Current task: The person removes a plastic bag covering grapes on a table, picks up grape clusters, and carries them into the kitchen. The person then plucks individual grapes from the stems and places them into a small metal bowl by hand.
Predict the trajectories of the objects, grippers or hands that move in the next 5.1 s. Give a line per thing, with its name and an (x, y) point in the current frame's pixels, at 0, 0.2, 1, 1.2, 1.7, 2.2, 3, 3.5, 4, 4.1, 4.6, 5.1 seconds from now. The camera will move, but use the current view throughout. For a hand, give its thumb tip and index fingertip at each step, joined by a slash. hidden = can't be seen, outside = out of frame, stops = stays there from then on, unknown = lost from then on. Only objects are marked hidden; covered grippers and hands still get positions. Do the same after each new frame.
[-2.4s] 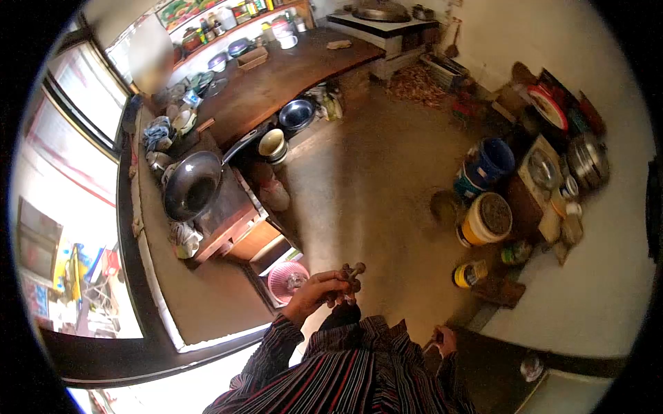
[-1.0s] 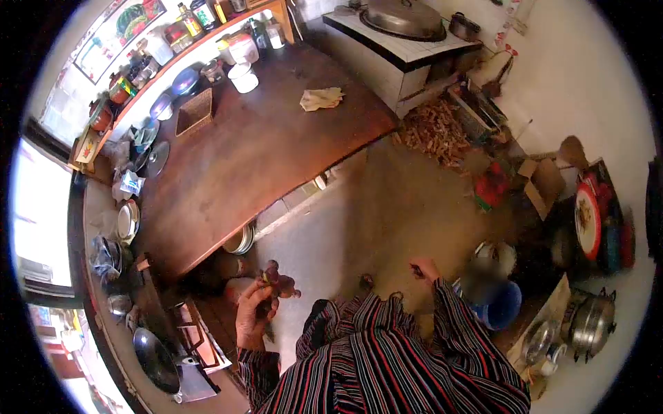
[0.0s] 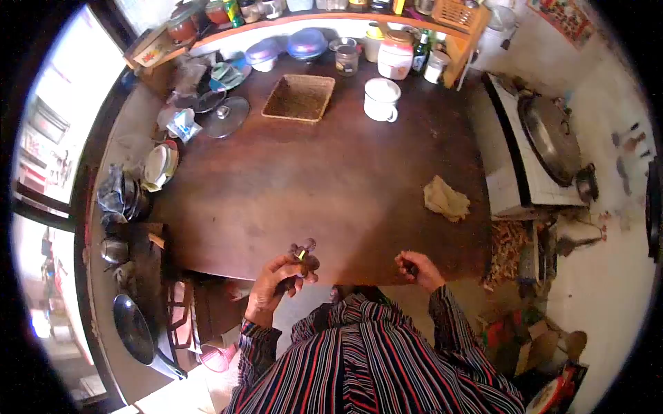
purple grape cluster on a stem: (302, 256) (296, 183) (246, 90) (249, 90) (250, 96) (248, 110) (244, 196) (256, 236) (260, 254) (261, 254) (259, 257) (264, 246)
small metal bowl: (343, 45) (343, 45) (343, 45) (343, 45) (340, 51) (341, 45) (334, 206) stops
pair of loose purple grapes: (410, 269) (407, 175) hidden hidden hidden hidden hidden (310, 206) (304, 216) stops
handful of dark loose grapes: hidden hidden hidden hidden hidden hidden (237, 207) (251, 248) (255, 266) (256, 266) (255, 270) (263, 265)
left hand: (297, 267)/(303, 264) (289, 191)/(295, 192) (241, 89)/(245, 93) (242, 89)/(245, 93) (245, 93)/(248, 99) (242, 109)/(246, 115) (240, 203)/(246, 201) (254, 245)/(259, 242) (259, 262)/(264, 260) (259, 262)/(264, 260) (259, 265)/(263, 264) (263, 254)/(269, 254)
right hand: (409, 251)/(404, 262) (399, 150)/(394, 161) (307, 33)/(308, 32) (310, 41)/(311, 39) (309, 43)/(310, 43) (306, 49)/(307, 47) (300, 205)/(303, 201) (295, 189)/(287, 199) (287, 211)/(284, 212) (288, 210)/(285, 212) (301, 220)/(295, 214) (278, 229)/(274, 223)

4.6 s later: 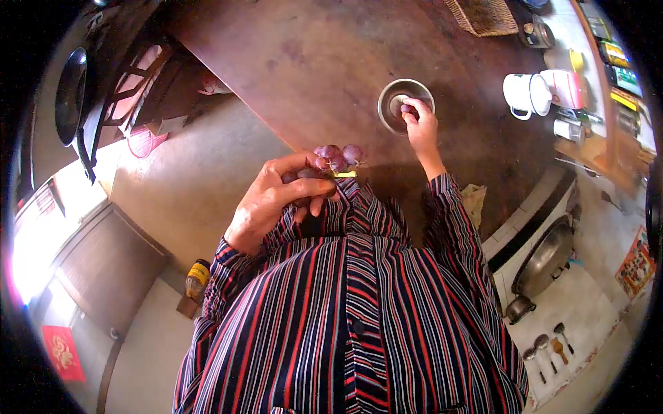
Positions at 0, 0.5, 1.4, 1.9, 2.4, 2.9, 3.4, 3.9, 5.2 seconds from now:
purple grape cluster on a stem: (337, 159) (365, 145) (429, 138) (474, 148) (495, 146) (505, 145) (505, 150) (514, 158) (543, 129)
handful of dark loose grapes: (304, 178) (331, 180) (386, 167) (430, 159) (429, 140) (441, 131) (450, 130) (439, 117) (454, 78)
single purple grape: hidden hidden hidden hidden (456, 133) (468, 123) (480, 129) (458, 113) hidden
left hand: (326, 182)/(331, 179) (353, 164)/(358, 165) (420, 155)/(423, 155) (459, 177)/(457, 149) (453, 118)/(451, 138) (460, 107)/(463, 130) (472, 112)/(479, 124) (455, 103)/(455, 111) (462, 64)/(463, 72)
right hand: (403, 114)/(404, 101) (411, 135)/(414, 116) (438, 153)/(446, 148) (482, 160)/(492, 156) (516, 163)/(524, 163) (521, 161)/(529, 161) (520, 165)/(528, 165) (529, 176)/(538, 176) (560, 150)/(564, 151)

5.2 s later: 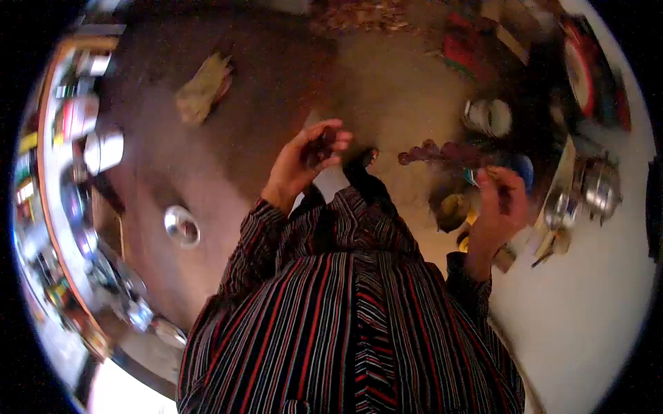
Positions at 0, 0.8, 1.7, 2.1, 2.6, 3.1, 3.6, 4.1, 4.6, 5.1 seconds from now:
purple grape cluster on a stem: (443, 155) (592, 136) (564, 236) (506, 282) (488, 284) (490, 270) (478, 273) (451, 278) (454, 268) (462, 261)
handful of dark loose grapes: (320, 147) (556, 83) hidden hidden hidden hidden hidden hidden hidden hidden
large dark purple grape: hidden hidden hidden hidden hidden (526, 296) (510, 303) (494, 309) (523, 318) (541, 305)
left hand: (315, 131)/(335, 124) (560, 75)/(555, 79) (572, 199)/(565, 200) (533, 277)/(528, 279) (529, 284)/(523, 287) (529, 287)/(520, 292) (522, 294)/(513, 305) (496, 303)/(490, 314) (526, 321)/(515, 323) (547, 309)/(533, 310)
right hand: (481, 173)/(490, 171) (611, 145)/(614, 146) (588, 248)/(590, 253) (535, 301)/(535, 307) (519, 310)/(518, 314) (525, 297)/(525, 304) (512, 294)/(513, 301) (480, 304)/(479, 311) (485, 299)/(485, 304) (496, 290)/(495, 294)

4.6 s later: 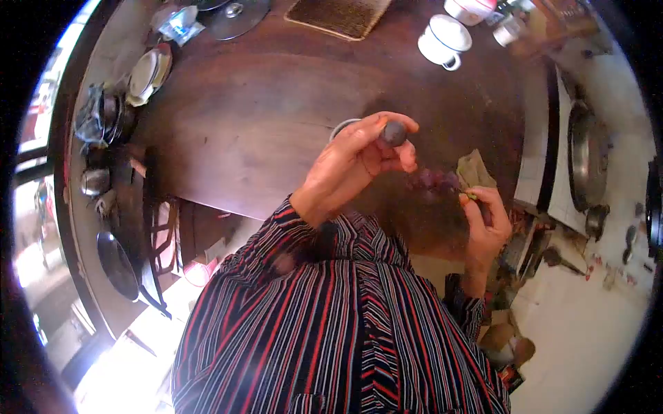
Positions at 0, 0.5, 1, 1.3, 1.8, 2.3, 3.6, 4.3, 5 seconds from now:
purple grape cluster on a stem: (435, 181) (413, 188) (424, 171) (426, 164) (419, 195) (418, 170) (430, 111) stops
beige cloth rag: (474, 171) (474, 171) (474, 171) (474, 171) (474, 171) (474, 171) (473, 195) (457, 176) (443, 161)
large dark purple grape: (394, 132) (311, 131) (318, 163) (314, 178) (337, 242) (334, 277) hidden hidden hidden
left hand: (382, 120)/(415, 129) (286, 120)/(328, 115) (316, 143)/(331, 145) (315, 163)/(325, 166) (337, 229)/(345, 227) (328, 267)/(334, 262) (382, 335)/(382, 330) (432, 379)/(437, 363) (342, 327)/(347, 309)
right hand: (465, 198)/(470, 194) (443, 201)/(448, 198) (453, 182)/(456, 176) (459, 172)/(463, 168) (447, 200)/(451, 195) (442, 158)/(443, 152) (455, 226)/(463, 213) (438, 198)/(443, 183) (441, 195)/(448, 182)

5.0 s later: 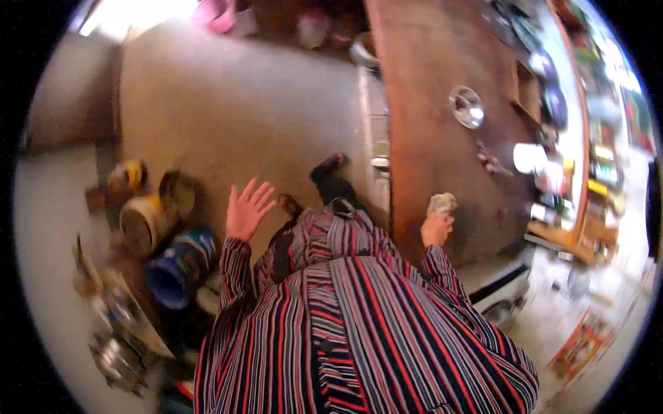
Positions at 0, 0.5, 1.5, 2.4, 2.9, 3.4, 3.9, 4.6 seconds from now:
beige cloth rag: (442, 204) (427, 192) (389, 196) stops
single purple grape: hidden hidden hidden (488, 136) (485, 134) (517, 109) (513, 99) (512, 100)
left hand: (233, 186)/(256, 179) (391, 95)/(396, 118) (480, 129)/(485, 126) (496, 139)/(494, 133) (492, 136)/(492, 132) (529, 95)/(525, 111) (516, 85)/(516, 95) (512, 89)/(514, 95)
right hand: (432, 214)/(443, 215) (464, 186)/(470, 181) (489, 140)/(492, 135) (495, 143)/(498, 141) (497, 145)/(499, 140) (534, 121)/(536, 116) (521, 94)/(528, 89) (528, 95)/(526, 90)

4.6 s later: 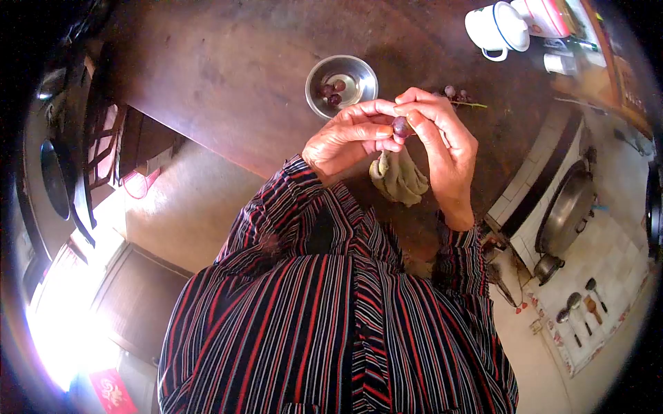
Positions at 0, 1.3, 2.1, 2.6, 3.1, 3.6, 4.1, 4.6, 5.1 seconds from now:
purple grape cluster on a stem: (451, 95) (451, 95) (441, 99) (427, 104) (431, 113) (427, 108) (427, 109) (421, 104) (436, 113)
single purple grape: (401, 126) (399, 128) (365, 107) (351, 99) (351, 99) (351, 99) (351, 99) (351, 99) hidden
left hand: (385, 127)/(400, 112) (384, 130)/(399, 114) (350, 98)/(359, 86) (417, 109)/(413, 95) (430, 106)/(430, 99) (416, 104)/(411, 98) (430, 113)/(425, 99) (428, 111)/(415, 102) (365, 84)/(368, 73)
right hand: (416, 118)/(406, 111) (407, 130)/(405, 119) (445, 100)/(445, 93) (440, 105)/(439, 98) (436, 114)/(432, 112) (436, 101)/(435, 99) (438, 109)/(436, 106) (428, 106)/(433, 101) (459, 113)/(463, 103)

